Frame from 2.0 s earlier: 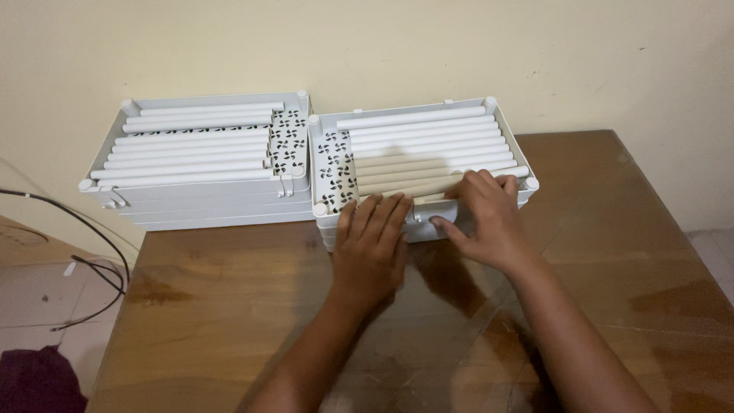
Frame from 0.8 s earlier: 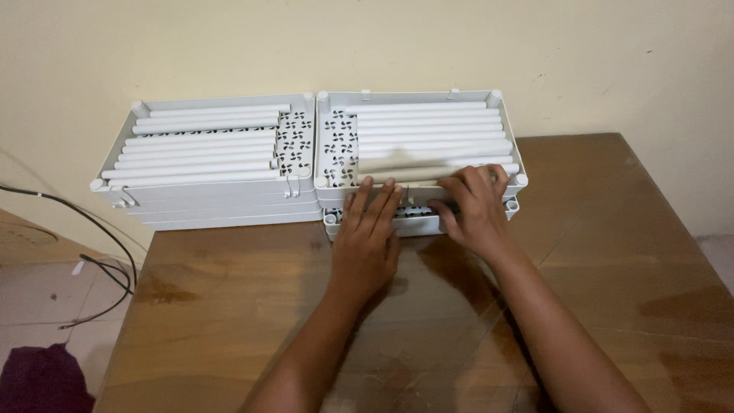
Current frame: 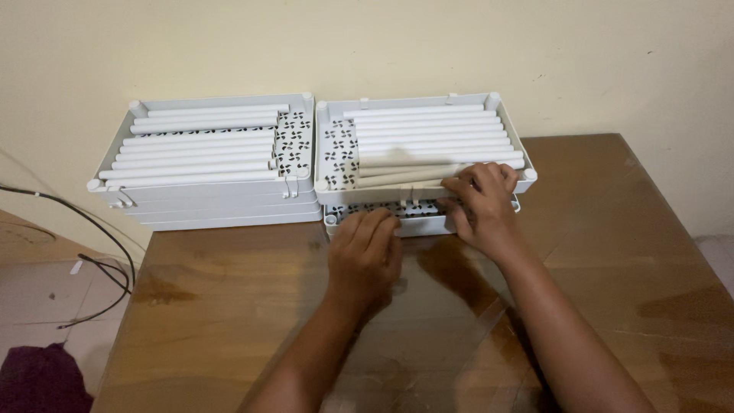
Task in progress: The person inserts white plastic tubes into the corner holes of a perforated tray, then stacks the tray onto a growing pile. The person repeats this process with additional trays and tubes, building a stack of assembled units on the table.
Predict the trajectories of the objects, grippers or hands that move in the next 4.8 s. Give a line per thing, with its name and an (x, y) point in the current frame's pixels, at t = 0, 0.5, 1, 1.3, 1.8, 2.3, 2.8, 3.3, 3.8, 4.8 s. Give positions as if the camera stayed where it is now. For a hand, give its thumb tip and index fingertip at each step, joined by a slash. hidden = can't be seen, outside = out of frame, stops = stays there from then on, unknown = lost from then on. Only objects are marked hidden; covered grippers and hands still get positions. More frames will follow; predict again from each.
white perforated tray filled with tubes: (420, 147) (441, 129) (447, 124) (432, 139) (430, 148) (419, 153) (418, 153) (425, 154) (424, 154) (418, 154)
empty white perforated tray: (413, 206) (407, 190) (417, 190) (418, 199) (422, 216) stops
small white plastic hook: (453, 96) (485, 82) (493, 75) (471, 90) (467, 98) (458, 105) stops
small white plastic hook: (365, 100) (391, 73) (399, 65) (382, 85) (379, 99) (370, 103) (368, 104) (372, 106) (370, 106) (364, 102)
left hand: (395, 234)/(394, 220) (368, 195)/(374, 188) (371, 222)/(385, 212) (368, 218)/(378, 207) (366, 218)/(377, 205) (366, 219)/(376, 203) (364, 220)/(377, 205) (374, 220)/(362, 199) (366, 214)/(366, 199) (377, 222)/(382, 193)
right hand: (446, 202)/(445, 183) (463, 190)/(470, 172) (470, 187)/(477, 170) (461, 196)/(464, 179) (453, 201)/(456, 185) (442, 211)/(441, 191) (438, 209)/(441, 191) (449, 209)/(448, 190) (449, 211)/(447, 189) (472, 105)/(472, 86)

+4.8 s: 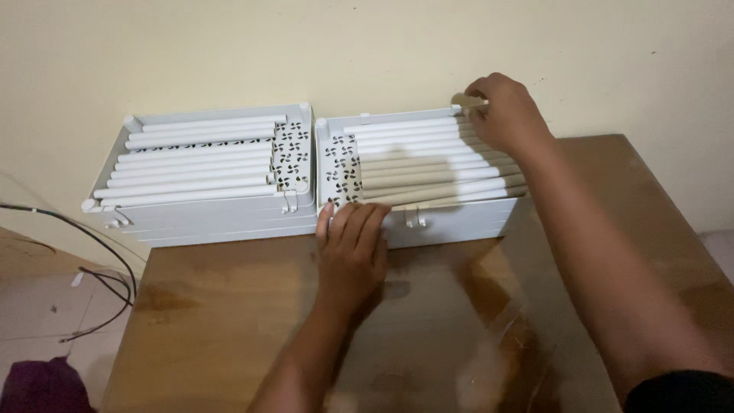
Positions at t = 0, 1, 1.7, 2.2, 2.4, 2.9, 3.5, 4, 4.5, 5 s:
small white plastic hook: (458, 108) (452, 109) (453, 132) (436, 210) (425, 213) (422, 215) (430, 215) stops
right hand: (473, 113)/(472, 95) (457, 102)/(451, 99) (451, 136)/(461, 139) (435, 209)/(448, 204) (423, 209)/(442, 205) (419, 208)/(432, 203) (431, 213)/(434, 204) (434, 212)/(433, 202) (435, 211)/(437, 202) (431, 222)/(434, 215)

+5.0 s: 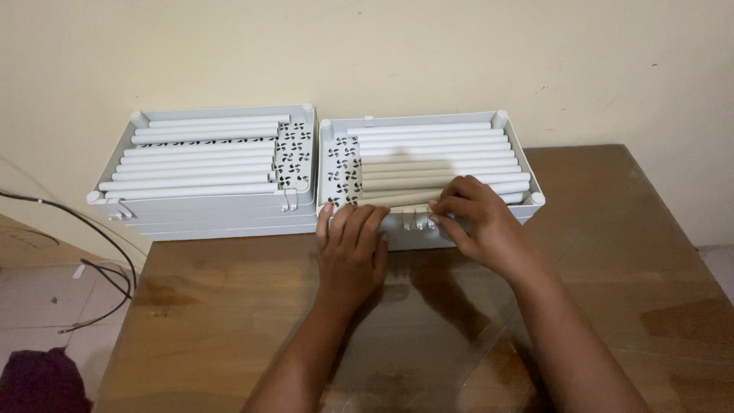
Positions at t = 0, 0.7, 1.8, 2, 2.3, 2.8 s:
small white plastic hook: (368, 119) (368, 115) (414, 111) (452, 162) (464, 192) (450, 212)
right hand: (431, 221)/(435, 213) (370, 120)/(372, 109) (415, 121)/(411, 118) (454, 164)/(444, 156) (468, 196)/(463, 187) (459, 206)/(450, 199)

